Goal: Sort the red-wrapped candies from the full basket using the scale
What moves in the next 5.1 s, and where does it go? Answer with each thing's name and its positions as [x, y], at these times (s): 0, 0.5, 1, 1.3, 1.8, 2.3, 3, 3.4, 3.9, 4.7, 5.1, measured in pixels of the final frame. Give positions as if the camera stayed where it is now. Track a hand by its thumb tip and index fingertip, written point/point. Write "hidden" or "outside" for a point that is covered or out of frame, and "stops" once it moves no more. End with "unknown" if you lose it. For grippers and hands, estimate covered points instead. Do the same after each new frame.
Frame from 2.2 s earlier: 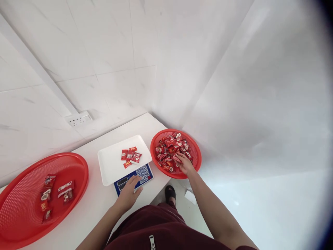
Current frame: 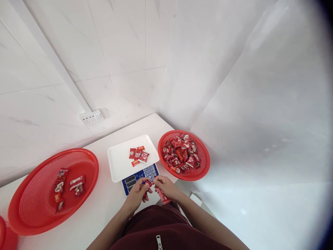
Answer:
red wrapped candy: [147, 187] [142, 180] [131, 178] [127, 180] [128, 181] [148, 185] [173, 162] hidden hidden hidden hidden
red wrapped candy: [163, 197] [156, 174] [144, 173] [137, 155] hidden hidden hidden hidden hidden hidden hidden
red and white candy packet: [144, 156] [144, 156] [144, 156] [144, 157] [157, 151] hidden hidden hidden hidden hidden hidden
red candy with white label: hidden hidden hidden hidden hidden hidden hidden hidden [190, 160] [151, 178] [151, 185]
left hand: [150, 182]/[149, 182] [141, 175]/[143, 177] [137, 175]/[135, 177] [132, 177]/[131, 179] [133, 178]/[132, 180] [151, 186]/[149, 180] [146, 183]/[144, 177] [145, 185]/[144, 181] [143, 185]/[143, 182] [147, 180]/[148, 177] [150, 187]/[151, 186]
right hand: [153, 179]/[154, 185] [158, 172]/[159, 163] [144, 168]/[146, 164] [142, 162]/[143, 151] [158, 154]/[156, 148] [153, 180]/[151, 180] [172, 163]/[171, 166] [188, 161]/[194, 153] [186, 159]/[186, 158] [153, 173]/[153, 182] [148, 181]/[151, 191]

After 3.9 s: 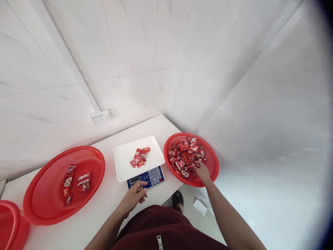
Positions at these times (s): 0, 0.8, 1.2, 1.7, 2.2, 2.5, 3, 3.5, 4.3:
red candy with white label: [197, 165] [157, 181] [156, 188] [155, 187] [164, 173] [164, 166] [162, 167] [163, 169] [163, 171]
left hand: [148, 188]/[148, 185] [153, 183]/[153, 180] [156, 190]/[156, 189] [157, 188]/[156, 188] [133, 169]/[132, 167] [121, 171]/[121, 167] [133, 161]/[137, 154] [145, 164]/[144, 153] [139, 162]/[146, 155]
right hand: [192, 163]/[193, 162] [159, 176]/[158, 185] [154, 184]/[156, 195] [157, 186]/[158, 191] [167, 172]/[166, 176] [166, 166]/[165, 169] [164, 169]/[164, 171] [165, 172]/[165, 174] [165, 173]/[164, 175]

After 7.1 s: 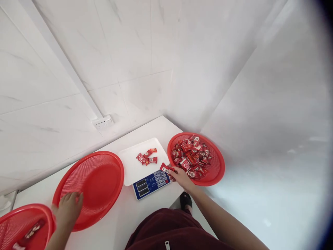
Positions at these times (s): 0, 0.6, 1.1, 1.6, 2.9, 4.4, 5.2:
red candy with white label: [164, 168] [164, 168] [150, 172] [184, 159] [170, 161] [151, 170] hidden
red wrapped candy: [153, 160] [153, 160] [153, 160] [153, 160] [128, 163] [97, 190] hidden
left hand: [83, 191]/[84, 193] [138, 163]/[140, 161] [142, 169]/[144, 164] [145, 164]/[149, 162] [130, 167]/[129, 165] [146, 170]/[148, 169] [117, 179]/[107, 172]
right hand: [167, 170]/[167, 171] [166, 170]/[165, 171] [152, 171]/[151, 172] [183, 158]/[183, 159] [172, 163]/[172, 163] [150, 161]/[146, 164] [181, 163]/[184, 152]

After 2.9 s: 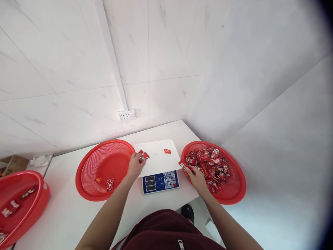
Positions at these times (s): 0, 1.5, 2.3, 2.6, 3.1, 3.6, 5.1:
red plastic basket: [106, 169] [106, 169] [106, 169] [99, 169] [88, 173] stops
red candy with white label: [184, 165] [164, 167] hidden hidden hidden hidden hidden
red wrapped candy: [144, 155] [116, 170] hidden hidden hidden hidden hidden
red KitKat packet: hidden hidden hidden hidden [179, 164] [158, 168] [150, 156]
red candy with white label: hidden hidden hidden hidden hidden [162, 163] [165, 152]
left hand: [144, 160]/[144, 157] [161, 166]/[162, 166] [132, 167]/[124, 158] [124, 179]/[123, 172] [155, 172]/[153, 166] [157, 157]/[157, 158] [171, 174]/[172, 171]
right hand: [187, 168]/[185, 168] [165, 159]/[160, 161] [195, 170]/[200, 161] [198, 178]/[197, 167] [180, 158]/[182, 155] [165, 157]/[165, 155] [205, 173]/[204, 170]

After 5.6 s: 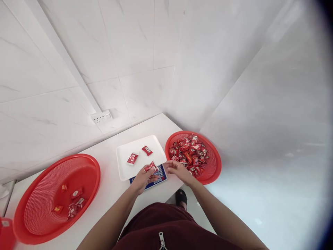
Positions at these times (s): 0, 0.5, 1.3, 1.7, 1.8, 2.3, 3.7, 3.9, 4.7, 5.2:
red KitKat packet: [151, 169] [150, 171] [150, 172] [148, 170] [149, 170] [144, 175] [145, 173] [146, 175] [143, 178] [142, 180]
red candy with white label: hidden hidden hidden hidden hidden [167, 153] [142, 156] stops
handful of red candies: hidden hidden hidden [190, 158] [193, 158] [171, 155] [172, 166] [171, 163] [193, 153] hidden
left hand: [156, 167]/[155, 168] [153, 169]/[151, 170] [154, 170]/[152, 170] [152, 169]/[150, 169] [152, 168]/[151, 169] [146, 173]/[145, 174] [145, 171]/[144, 171] [145, 173]/[144, 173] [142, 176]/[141, 175] [142, 178]/[142, 177]
right hand: [168, 169]/[165, 164] [178, 167]/[180, 157] [183, 166]/[182, 160] [188, 153]/[188, 154] [192, 152]/[192, 152] [168, 149]/[169, 148] [167, 161]/[168, 163] [167, 159]/[169, 160] [189, 162]/[191, 154] [187, 164]/[189, 156]

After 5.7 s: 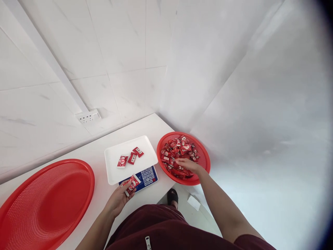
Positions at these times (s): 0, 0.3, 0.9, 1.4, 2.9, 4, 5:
red KitKat packet: [132, 183] [131, 183] [133, 180] [147, 179] hidden hidden hidden
orange wrapped candy: hidden hidden [163, 157] [140, 162] stops
orange wrapped candy: hidden hidden hidden hidden hidden [151, 181] [135, 163]
left hand: [132, 182]/[131, 181] [131, 182]/[130, 181] [132, 178]/[131, 179] [145, 178]/[144, 177] [140, 182]/[140, 182] [145, 182]/[147, 179] [143, 191]/[144, 190]
right hand: [178, 164]/[176, 163] [175, 162]/[173, 156] [165, 154]/[164, 149] [149, 175]/[149, 176] [183, 156]/[184, 154] [151, 175]/[151, 172] [145, 185]/[144, 179]

